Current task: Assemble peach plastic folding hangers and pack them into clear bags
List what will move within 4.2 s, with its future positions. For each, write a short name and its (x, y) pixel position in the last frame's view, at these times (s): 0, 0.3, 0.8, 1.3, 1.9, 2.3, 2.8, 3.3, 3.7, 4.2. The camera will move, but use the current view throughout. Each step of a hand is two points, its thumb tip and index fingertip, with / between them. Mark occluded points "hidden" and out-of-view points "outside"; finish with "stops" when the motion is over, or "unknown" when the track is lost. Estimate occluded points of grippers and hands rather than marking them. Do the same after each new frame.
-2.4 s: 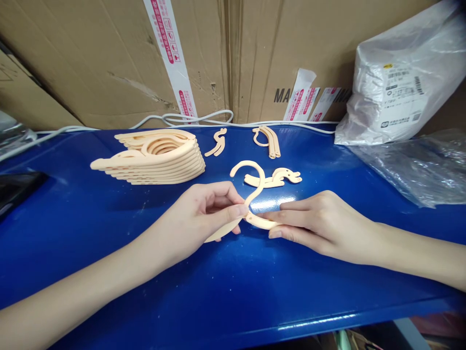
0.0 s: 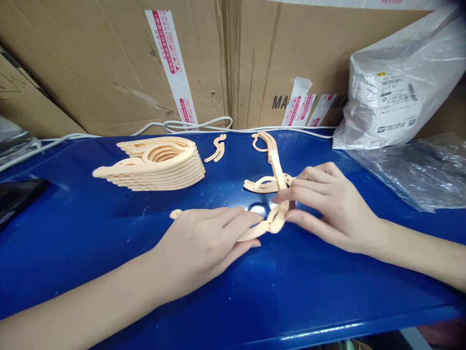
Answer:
peach folding hanger body with hook: (274, 220) (297, 200) (299, 202) (298, 202) (298, 200) (292, 199) (295, 197) (283, 193) (311, 189) (326, 190)
peach hanger end piece: (261, 188) (261, 188) (261, 188) (259, 190) (225, 192) (231, 189) (232, 194) (234, 193) (230, 197) (242, 196)
peach hanger end piece: (280, 181) (280, 181) (280, 181) (280, 181) (230, 179) (229, 178) (236, 185) (238, 186) (237, 186) (231, 186)
left hand: (256, 239)/(256, 226) (254, 231)/(258, 224) (263, 247)/(258, 195) (264, 256)/(254, 193) (230, 228)/(208, 219) (234, 209)/(235, 186) (229, 201)/(235, 189) (228, 199)/(236, 188) (226, 195)/(238, 183) (237, 207)/(247, 194)
right hand: (284, 212)/(279, 206) (294, 182)/(295, 186) (295, 186)/(293, 189) (292, 186)/(290, 189) (295, 187)/(283, 183) (294, 190)/(278, 187) (292, 187)/(281, 185) (280, 220)/(272, 217) (282, 217)/(271, 213) (284, 234)/(277, 230)

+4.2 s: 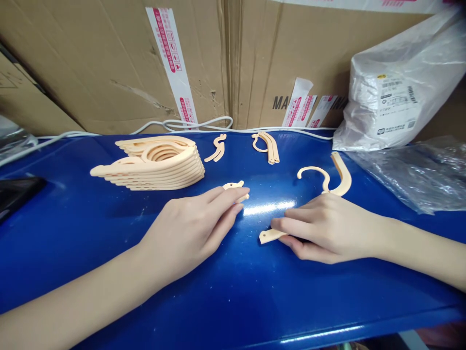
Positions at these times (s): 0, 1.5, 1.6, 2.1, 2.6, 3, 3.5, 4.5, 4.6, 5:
peach folding hanger body with hook: (328, 191) (308, 186) (307, 186) (306, 186) (305, 187) (300, 191) (300, 194) (305, 193) (305, 193) (309, 185)
peach hanger end piece: (243, 196) (244, 221) (244, 221) (246, 228) (245, 232) hidden hidden (252, 241) (252, 240) (239, 223)
peach hanger end piece: (232, 186) (224, 196) stops
left hand: (238, 208)/(247, 194) (243, 229)/(235, 238) (250, 233)/(235, 234) (255, 233)/(233, 239) (257, 233)/(233, 240) (253, 232)/(233, 240) (248, 231)/(239, 244) (267, 240)/(250, 262) (265, 238)/(249, 259) (254, 223)/(241, 231)
right hand: (285, 235)/(278, 232) (275, 228)/(265, 218) (274, 227)/(264, 218) (275, 231)/(260, 219) (277, 232)/(263, 219) (276, 231)/(261, 226) (269, 247)/(273, 238) (271, 258)/(276, 246) (269, 257)/(272, 241) (275, 225)/(275, 225)

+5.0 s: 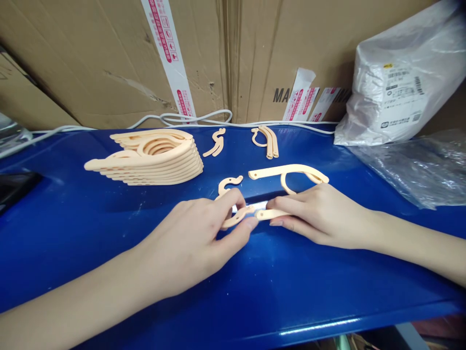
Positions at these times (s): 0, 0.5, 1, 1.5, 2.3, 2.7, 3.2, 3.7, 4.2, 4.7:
peach folding hanger body with hook: (310, 178) (306, 175) (305, 178) (307, 179) (310, 177) (308, 179) (305, 184) (307, 179) (301, 189) (302, 197)
peach hanger end piece: (237, 217) (245, 209) (245, 222) (245, 221) (245, 216) (247, 221) (210, 222) (165, 223) (147, 230) (194, 189)
left hand: (253, 217)/(239, 225) (251, 214)/(240, 225) (258, 229)/(236, 230) (256, 235)/(229, 229) (251, 226)/(228, 225) (262, 227)/(229, 224) (254, 224)/(229, 229) (262, 231)/(242, 237) (250, 226)/(234, 230) (239, 240)/(248, 235)
right hand: (274, 219)/(275, 219) (271, 219)/(264, 213) (270, 228)/(263, 218) (271, 230)/(263, 218) (274, 224)/(263, 217) (275, 226)/(264, 220) (271, 228)/(273, 231) (272, 233)/(267, 230) (296, 173)/(286, 176) (293, 176)/(274, 174)

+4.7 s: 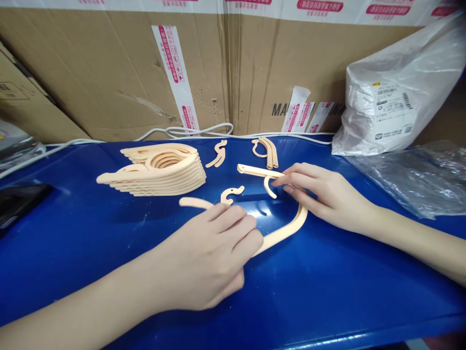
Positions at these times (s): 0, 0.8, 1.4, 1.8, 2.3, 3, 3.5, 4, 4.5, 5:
peach folding hanger body with hook: (299, 210) (294, 204) (291, 203) (289, 206) (280, 231) (280, 237) (257, 236) (242, 228) (246, 230) (226, 235)
peach hanger end piece: (200, 203) (257, 212) (263, 224) (247, 222) (250, 218) (250, 214) (240, 203) (249, 193) (257, 197) (243, 191)
peach hanger end piece: (226, 196) (226, 196) (226, 196) (226, 196) hidden hidden hidden (272, 186) (285, 200) (295, 211)
left hand: (242, 251)/(250, 247) (262, 259)/(250, 225) (250, 241)/(250, 226) (243, 231)/(251, 220) (228, 213)/(246, 210) (251, 228)/(250, 200) (246, 214)/(243, 192) (234, 205)/(245, 192) (246, 210)/(246, 200) (234, 201)/(235, 197)
right hand: (290, 190)/(274, 188) (284, 187)/(276, 177) (282, 188)/(275, 181) (281, 191)/(271, 185) (279, 224)/(267, 217) (273, 256)/(254, 200) (271, 265)/(245, 181) (271, 262)/(246, 179) (273, 206)/(257, 176) (295, 199)/(286, 200)

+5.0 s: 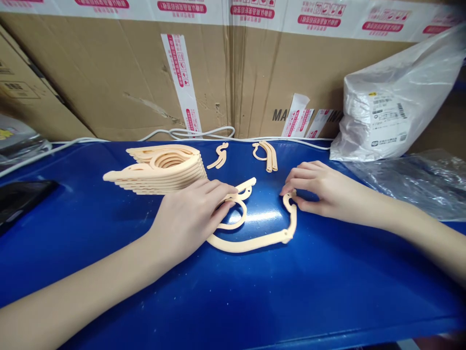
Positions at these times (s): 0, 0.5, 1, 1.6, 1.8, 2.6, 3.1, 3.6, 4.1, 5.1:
peach folding hanger body with hook: (226, 231) (220, 230) (239, 239) (245, 221) (244, 223) (251, 222) (249, 221) (249, 222) (250, 224) (227, 241)
peach hanger end piece: (291, 212) (290, 193) (293, 195) (282, 203) (281, 209) (284, 213) (282, 214) (281, 214) (281, 218) (283, 225)
left hand: (234, 200)/(235, 197) (231, 199)/(237, 198) (252, 248)/(248, 228) (253, 228)/(236, 236) (250, 230)/(235, 237) (250, 234)/(241, 240) (247, 230)/(240, 239) (247, 231)/(238, 240) (248, 234)/(241, 242) (231, 215)/(243, 209)
right hand: (292, 200)/(283, 201) (294, 190)/(288, 197) (284, 196)/(293, 198) (285, 206)/(288, 217) (281, 208)/(293, 225) (273, 223)/(289, 223) (272, 223)/(285, 219) (272, 224)/(285, 219) (272, 226)/(284, 220) (291, 257)/(276, 257)

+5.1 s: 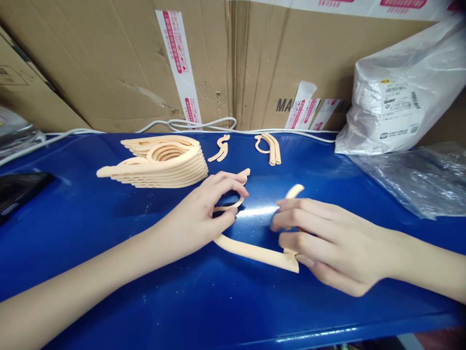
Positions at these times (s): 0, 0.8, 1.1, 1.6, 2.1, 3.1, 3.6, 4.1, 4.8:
peach folding hanger body with hook: (232, 235) (230, 229) (232, 230) (244, 221) (248, 226) (269, 219) (267, 217) (256, 203) (272, 215)
peach hanger end piece: (242, 177) (229, 176) (231, 175) (241, 193) (245, 194) (241, 211) (239, 221) (225, 207) (232, 227)
peach hanger end piece: (292, 219) (263, 241) (281, 245) (267, 207) (268, 204) (256, 195) (240, 204) (226, 192) (239, 207)
left hand: (235, 208)/(248, 202) (236, 202)/(241, 182) (235, 205)/(242, 186) (251, 224)/(251, 195) (249, 221)/(256, 196) (246, 229)/(259, 192) (260, 247)/(253, 161) (240, 219)/(248, 145) (250, 224)/(267, 186)
right hand: (302, 253)/(285, 254) (288, 286)/(289, 265) (287, 261)/(277, 261) (283, 225)/(268, 225) (280, 219)/(269, 219) (277, 216)/(265, 199) (274, 251)/(268, 197) (290, 208)/(280, 171) (282, 215)/(287, 216)

